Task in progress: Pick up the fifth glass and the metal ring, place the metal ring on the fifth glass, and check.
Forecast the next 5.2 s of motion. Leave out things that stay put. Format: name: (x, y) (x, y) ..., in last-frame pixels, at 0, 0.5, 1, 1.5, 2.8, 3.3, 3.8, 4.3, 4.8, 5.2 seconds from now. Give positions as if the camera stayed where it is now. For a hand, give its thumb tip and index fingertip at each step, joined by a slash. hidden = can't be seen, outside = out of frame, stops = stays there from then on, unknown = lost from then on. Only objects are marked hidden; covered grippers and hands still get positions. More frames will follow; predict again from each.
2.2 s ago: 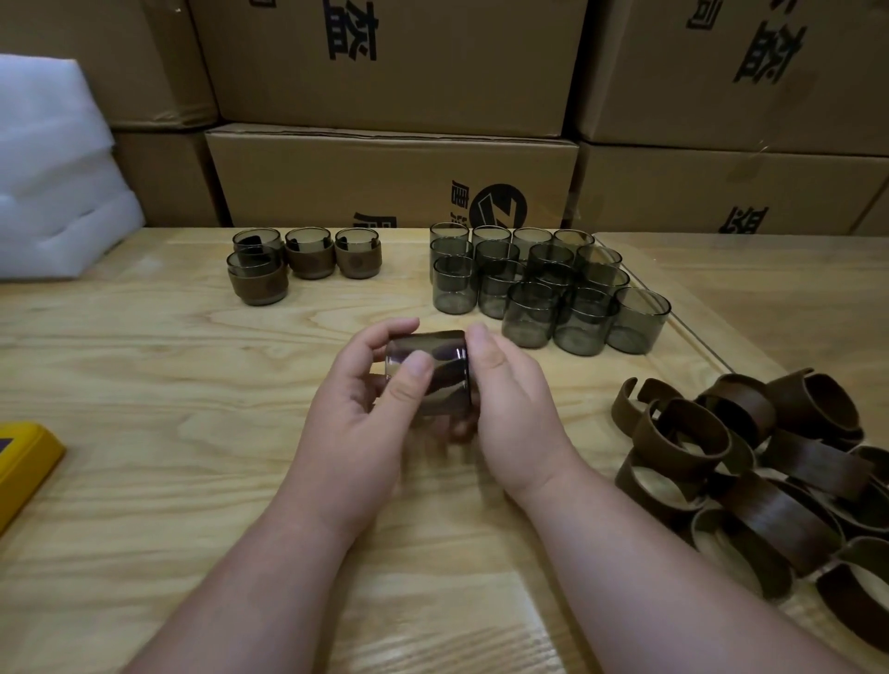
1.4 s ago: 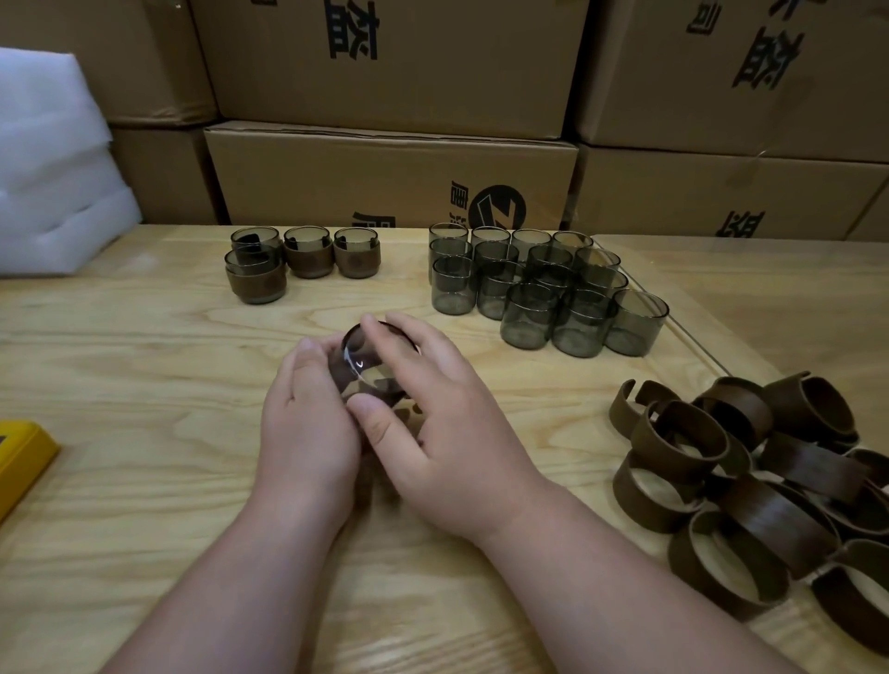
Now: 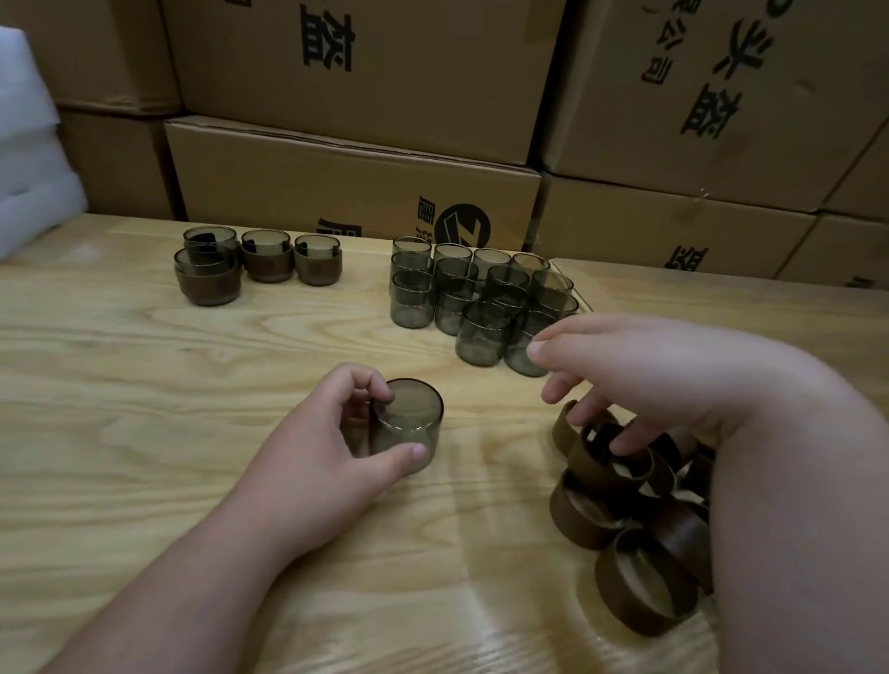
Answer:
smoky glass cup: (406, 421) (407, 425) (388, 431) stops
brown open ring band: (611, 460) (601, 454) (400, 357) (373, 355) (351, 348) (365, 341) (366, 350) (377, 369) (399, 388) (404, 392)
left hand: (426, 454)/(390, 397) (432, 452)/(399, 375) (408, 412)/(377, 348) (353, 366)/(351, 339) (333, 351)/(369, 358) (361, 354)/(354, 350) (355, 367)/(357, 341) (384, 401)/(378, 353) (390, 422)/(401, 364) (395, 421)/(406, 374)
right hand: (524, 344)/(518, 351) (536, 347)/(532, 366) (457, 248)/(429, 271) (410, 296)/(399, 318) (392, 317)/(373, 312) (374, 360)/(389, 308) (359, 392)/(378, 318) (388, 404)/(379, 318) (423, 407)/(394, 351) (436, 410)/(398, 363)

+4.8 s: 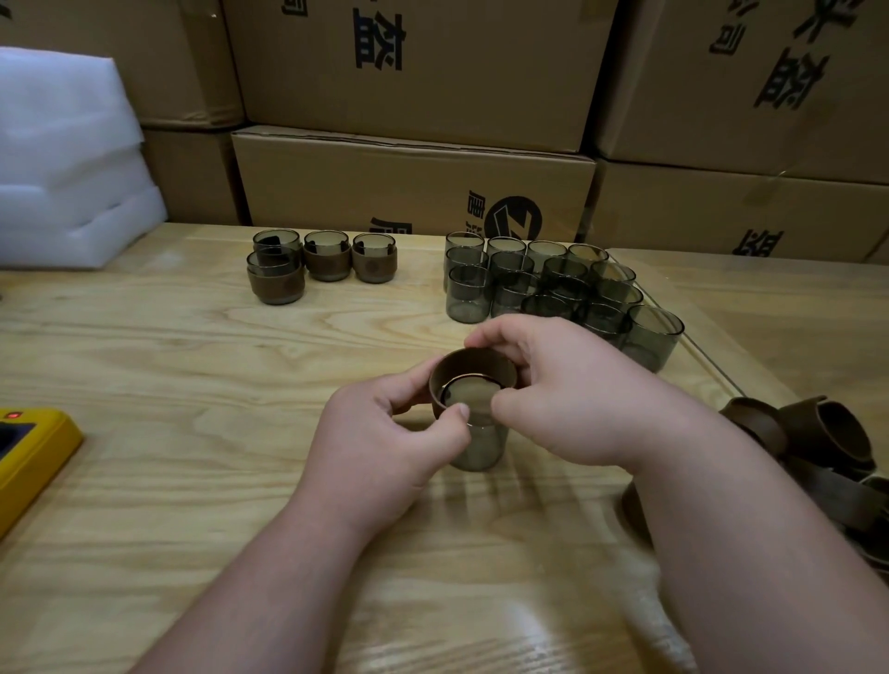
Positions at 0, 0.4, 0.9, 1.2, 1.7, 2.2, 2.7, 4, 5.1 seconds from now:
smoky glass cup: (474, 425) (474, 425) (474, 425) (474, 425) (463, 421) (465, 420) (467, 422) (465, 420) (436, 370)
brown open ring band: (472, 382) (476, 387) (475, 390) (472, 393) (465, 403) (465, 409) (468, 415) (466, 420) (437, 384)
left hand: (464, 416)/(471, 359) (466, 415)/(475, 369) (426, 364)/(432, 355) (430, 368)/(441, 355) (421, 375)/(441, 370) (416, 384)/(439, 385) (428, 396)/(446, 415) (429, 404)/(443, 429) (417, 391)/(418, 355)
right hand: (492, 402)/(460, 346) (504, 405)/(464, 358) (504, 354)/(490, 371) (497, 354)/(480, 374) (497, 373)/(483, 402) (508, 385)/(492, 415) (505, 395)/(486, 421) (505, 405)/(479, 445) (423, 392)/(452, 335)

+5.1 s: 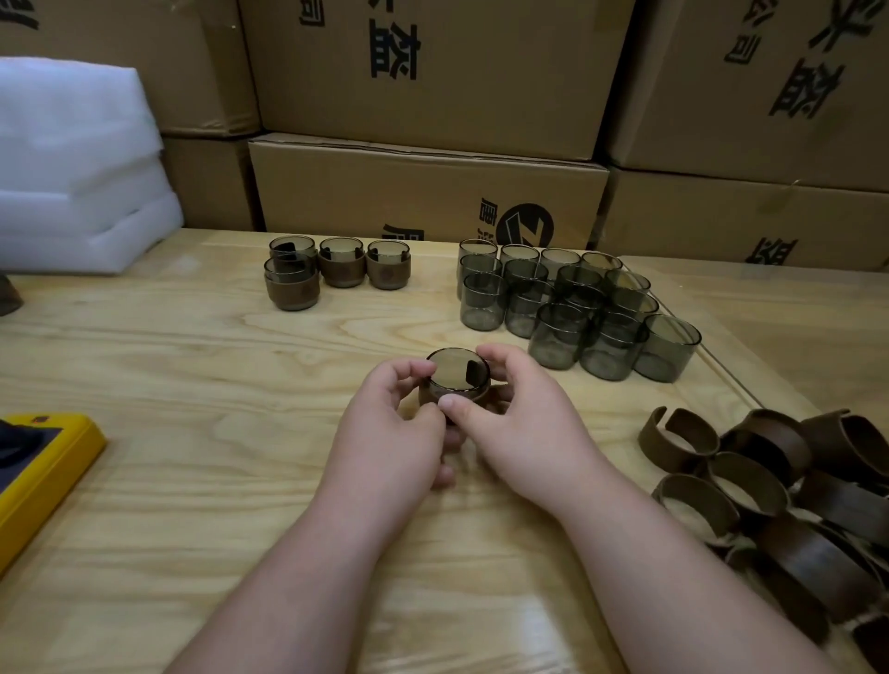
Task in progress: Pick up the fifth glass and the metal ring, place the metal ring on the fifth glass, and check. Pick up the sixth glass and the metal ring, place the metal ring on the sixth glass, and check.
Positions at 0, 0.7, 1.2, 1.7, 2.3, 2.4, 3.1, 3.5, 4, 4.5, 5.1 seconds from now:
smoky glass cup: (456, 379) (371, 314) (344, 282) stops
brown open ring band: (456, 393) (371, 321) (344, 289) stops
smoky glass cup: (557, 338) (557, 338) (557, 338) (557, 338) (557, 338) (557, 338) (494, 395) (458, 399) (481, 387) (450, 395) (448, 407)
left hand: (434, 399)/(437, 363) (383, 384)/(389, 357) (383, 391)/(393, 368) (374, 374)/(389, 361) (377, 384)/(399, 358) (380, 384)/(400, 356) (419, 395)/(433, 358) (481, 426)/(472, 360) (497, 417)/(474, 423) (430, 392)/(443, 351) (450, 381)/(456, 377)
right hand: (441, 400)/(469, 343) (352, 317)/(391, 284) (325, 279)/(370, 259) (358, 293)/(385, 274) (520, 350)/(531, 324) (513, 359)/(528, 323) (503, 412)/(513, 374) (489, 386)/(504, 335) (511, 340)/(476, 360) (443, 405)/(452, 356) (454, 368)/(444, 384)

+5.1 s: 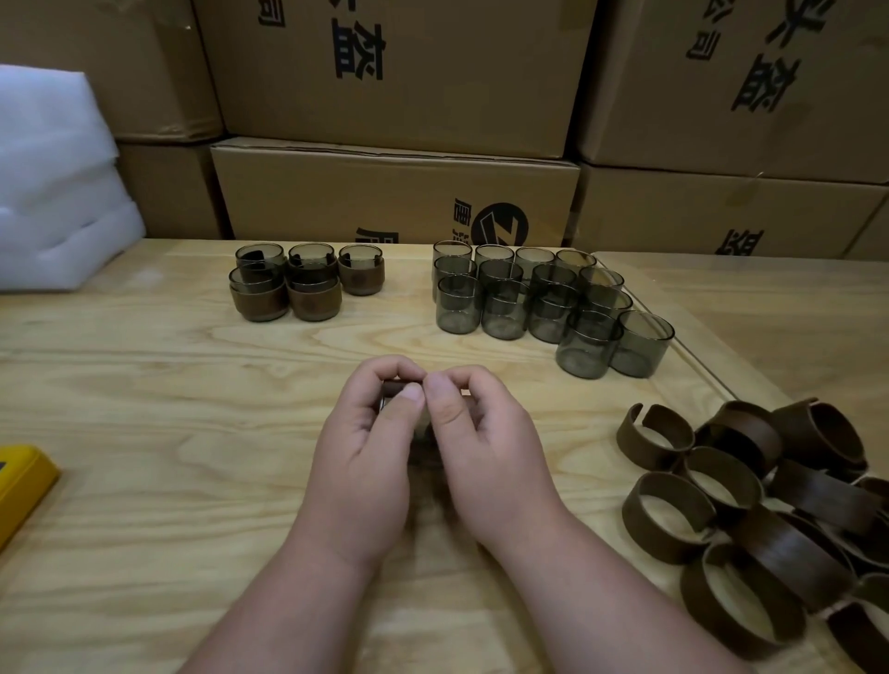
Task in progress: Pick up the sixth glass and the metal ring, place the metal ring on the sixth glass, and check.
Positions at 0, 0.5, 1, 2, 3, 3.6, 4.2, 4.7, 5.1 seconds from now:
smoky glass cup: (424, 417) (414, 408) (415, 413) (454, 396) (440, 389) (452, 415) (438, 395) (430, 393) (458, 410)
left hand: (423, 392)/(430, 386) (372, 369)/(418, 372) (386, 369)/(421, 378) (467, 451)/(446, 354) (449, 441)/(440, 352) (468, 468)/(467, 374) (477, 433)/(431, 349) (466, 424)/(421, 351) (496, 463)/(461, 364)
right hand: (425, 378)/(418, 394) (406, 416)/(401, 370) (424, 383)/(419, 387) (425, 410)/(443, 341) (411, 414)/(432, 360) (473, 357)/(466, 386) (477, 384)/(435, 364) (452, 402)/(417, 367) (480, 370)/(468, 383)

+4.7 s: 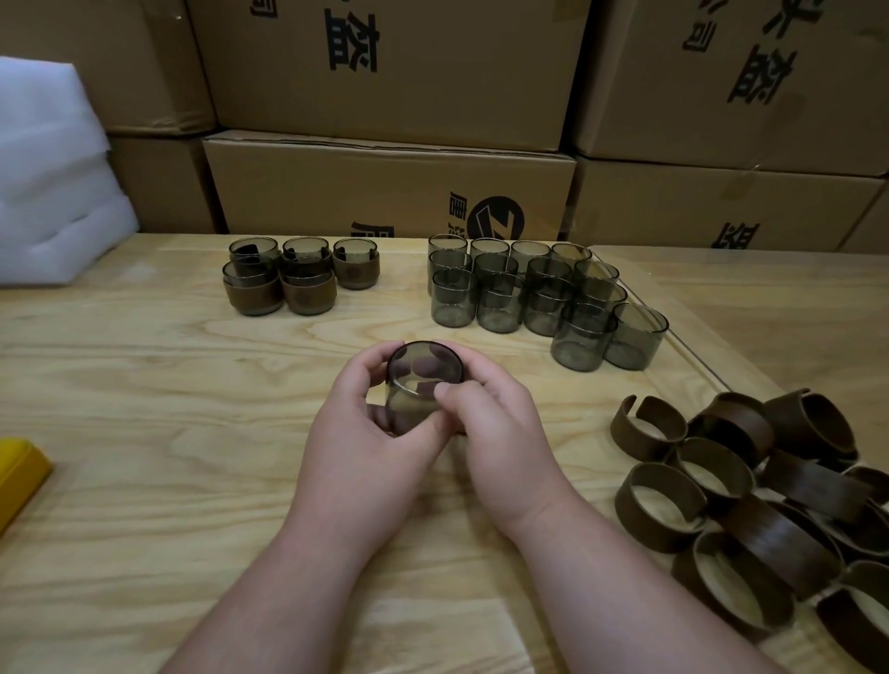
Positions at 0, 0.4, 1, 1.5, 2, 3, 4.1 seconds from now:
smoky glass cup: (422, 385) (450, 402) (440, 407) (452, 410) (448, 417) (439, 425) (439, 425)
brown open ring band: (647, 427) (647, 427) (647, 427) (647, 427) (538, 388) (492, 349) (425, 367)
left hand: (459, 415)/(414, 343) (489, 454)/(453, 356) (470, 458)/(468, 366) (492, 448)/(449, 378) (481, 448)/(441, 362) (429, 410)/(428, 355) (434, 382)/(411, 344)
right hand: (445, 394)/(410, 359) (473, 362)/(461, 374) (477, 350)/(436, 370) (520, 370)/(543, 347) (505, 369)/(534, 320) (473, 350)/(496, 335) (440, 395)/(463, 327)

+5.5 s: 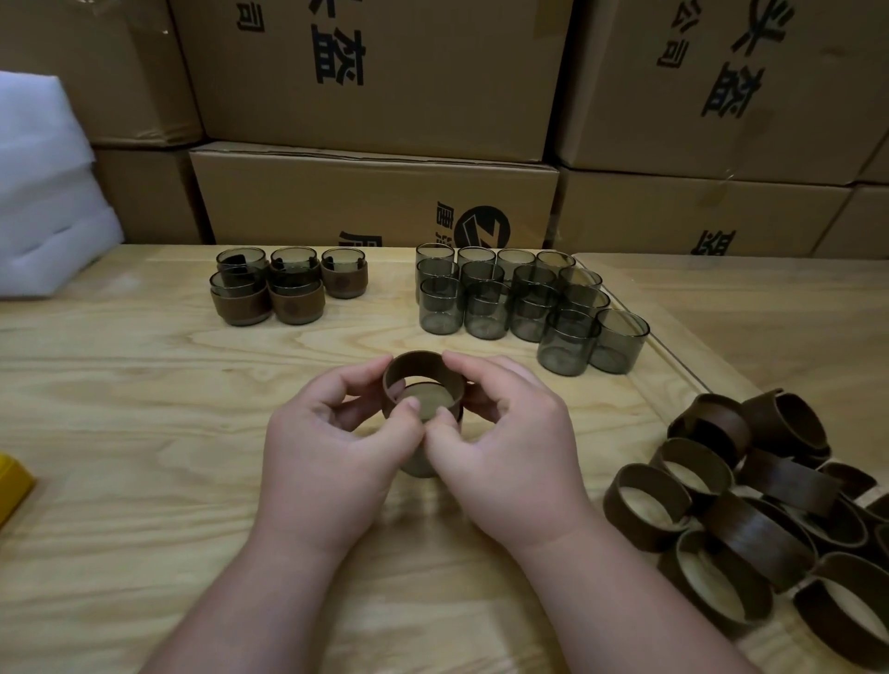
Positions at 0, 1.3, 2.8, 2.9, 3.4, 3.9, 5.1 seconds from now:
smoky glass cup: (424, 429) (424, 429) (426, 436) (427, 435) (427, 432) (433, 395) (399, 385)
brown open ring band: (424, 385) (432, 399) (428, 422) (428, 425) (429, 429) (435, 375) (409, 389)
left hand: (411, 407)/(394, 362) (382, 378)/(370, 386) (384, 405)/(401, 423) (388, 407)/(405, 425) (391, 412)/(405, 437) (400, 381)/(415, 361) (405, 394)/(403, 343)
right hand: (438, 410)/(436, 348) (483, 373)/(472, 369) (463, 401)/(444, 413) (461, 402)/(443, 415) (455, 408)/(445, 415) (452, 382)/(460, 373) (424, 404)/(426, 357)

